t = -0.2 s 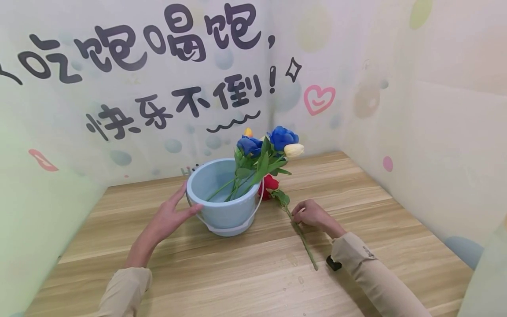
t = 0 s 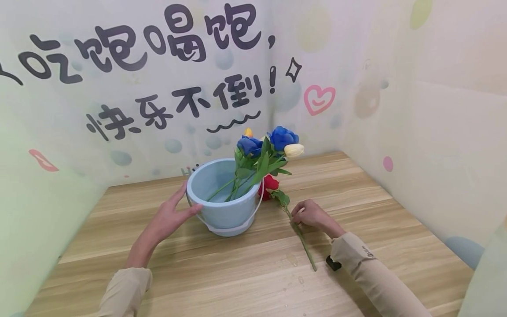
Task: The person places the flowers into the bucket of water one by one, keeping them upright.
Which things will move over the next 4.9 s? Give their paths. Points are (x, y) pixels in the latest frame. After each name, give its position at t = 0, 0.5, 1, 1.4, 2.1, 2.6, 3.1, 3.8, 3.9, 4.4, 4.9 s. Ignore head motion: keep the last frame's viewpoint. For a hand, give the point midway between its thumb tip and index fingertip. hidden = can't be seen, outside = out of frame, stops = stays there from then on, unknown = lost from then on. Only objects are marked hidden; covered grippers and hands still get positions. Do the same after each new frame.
red rose with green stem: (284, 203) (284, 203) (285, 204) (288, 203) (292, 196) (299, 188) (306, 179) (319, 165) (320, 165) (324, 159) (320, 156)
right hand: (292, 220) (291, 220) (292, 220) (294, 218) (295, 213) (300, 206) (302, 198) (311, 183) (312, 182) (314, 176) (307, 176)

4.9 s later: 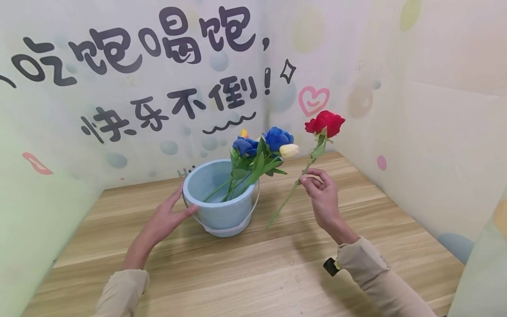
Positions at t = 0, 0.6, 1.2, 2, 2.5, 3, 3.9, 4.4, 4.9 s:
red rose with green stem: (314, 156) (302, 157) (299, 154) (298, 151) (296, 150) (290, 152) (278, 155) (264, 154) (259, 154)
right hand: (302, 175) (287, 177) (282, 174) (278, 167) (275, 168) (266, 173) (259, 176) (251, 179) (249, 180)

